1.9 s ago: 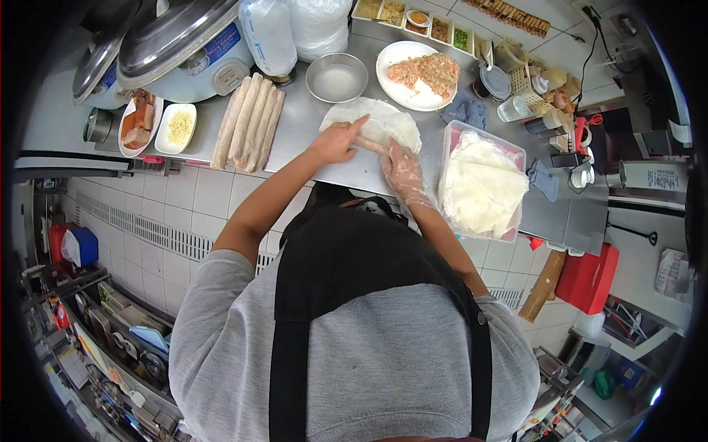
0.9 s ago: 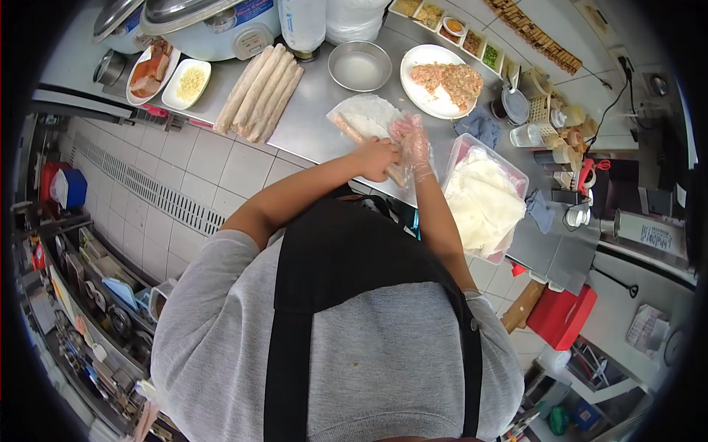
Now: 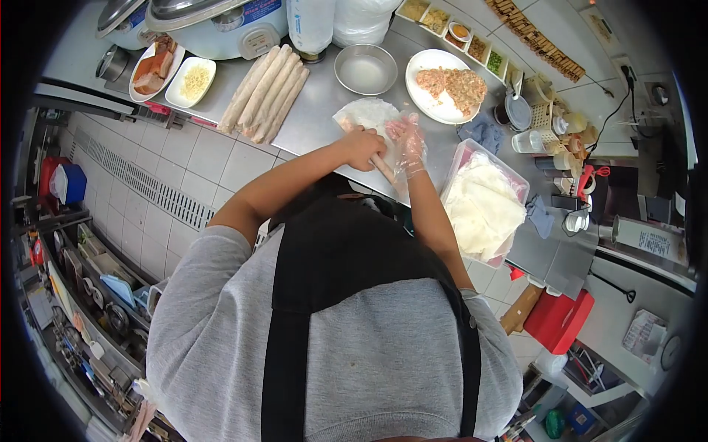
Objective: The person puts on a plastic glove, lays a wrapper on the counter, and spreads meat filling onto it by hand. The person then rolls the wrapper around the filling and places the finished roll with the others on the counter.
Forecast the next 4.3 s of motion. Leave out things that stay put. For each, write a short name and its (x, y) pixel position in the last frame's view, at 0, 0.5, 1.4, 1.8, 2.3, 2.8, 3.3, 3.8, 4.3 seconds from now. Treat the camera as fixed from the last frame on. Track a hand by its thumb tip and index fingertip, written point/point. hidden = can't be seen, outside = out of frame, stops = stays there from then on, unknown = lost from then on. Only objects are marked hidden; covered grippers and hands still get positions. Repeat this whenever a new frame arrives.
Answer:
left hand: (370, 170)/(379, 160) (351, 152)/(359, 142) (349, 146)/(348, 134) (356, 130)/(355, 120) (366, 139)/(374, 129) (374, 126)/(385, 111) (394, 88)/(379, 90) (395, 143)/(400, 125) (382, 125)/(380, 99)
right hand: (415, 114)/(401, 116) (413, 112)/(402, 115) (391, 183)/(398, 178) (393, 180)/(395, 175) (400, 171)/(405, 169) (406, 172)/(409, 163) stops

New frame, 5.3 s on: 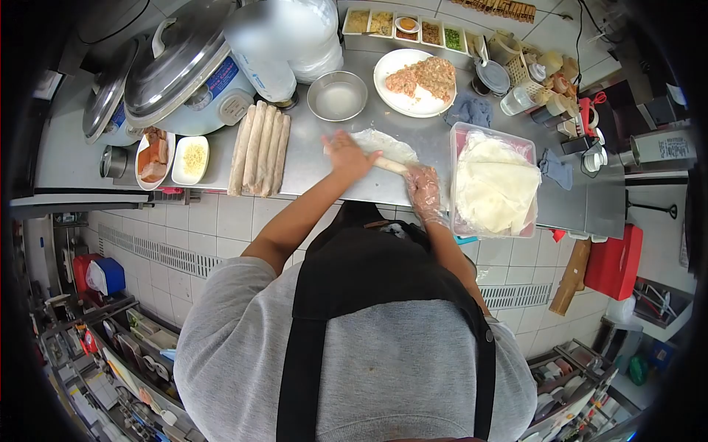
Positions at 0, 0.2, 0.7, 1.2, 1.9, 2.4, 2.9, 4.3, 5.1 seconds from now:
meat-filled spring roll wrapper: (379, 160) (372, 159) (373, 158) (374, 154) (378, 142) (372, 151) (381, 144) (416, 151) (350, 147)
left hand: (381, 155)/(348, 134) (405, 169)/(375, 143) (360, 163)/(355, 143) (358, 156)/(356, 148) (374, 148)/(372, 138) (371, 146)/(369, 142) (379, 155)/(377, 141) (425, 173)/(420, 164) (410, 138)/(401, 136)
right hand: (408, 175)/(410, 167) (408, 176)/(410, 166) (401, 173)/(401, 164) (397, 164)/(397, 159) (391, 148)/(390, 140) (383, 156)/(382, 148) (392, 145)/(391, 138) (421, 153)/(421, 145) (400, 133)/(403, 125)

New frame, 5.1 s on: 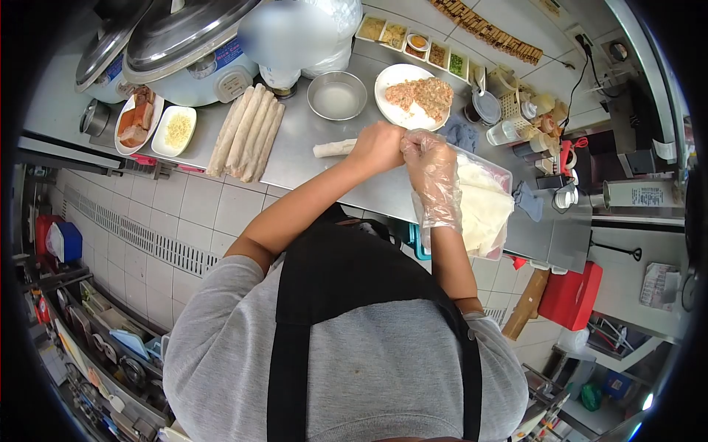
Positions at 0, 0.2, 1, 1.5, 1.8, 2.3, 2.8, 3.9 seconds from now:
meat-filled spring roll wrapper: (350, 147) (347, 149) (350, 165) (351, 172) (354, 172) (355, 153) (340, 153) (229, 133)
left hand: (408, 149)/(398, 146) (403, 152)/(394, 148) (395, 170)/(394, 154) (327, 147)/(323, 136) (362, 197)/(370, 171) (386, 180)/(386, 173) (391, 168)/(381, 164) (223, 170)/(215, 162)
right hand: (404, 142)/(407, 135) (407, 143)/(409, 139) (397, 156)/(386, 145) (383, 189)/(384, 177) (383, 197)/(385, 187) (392, 181)/(396, 173) (380, 160)/(394, 152) (273, 115)/(266, 107)

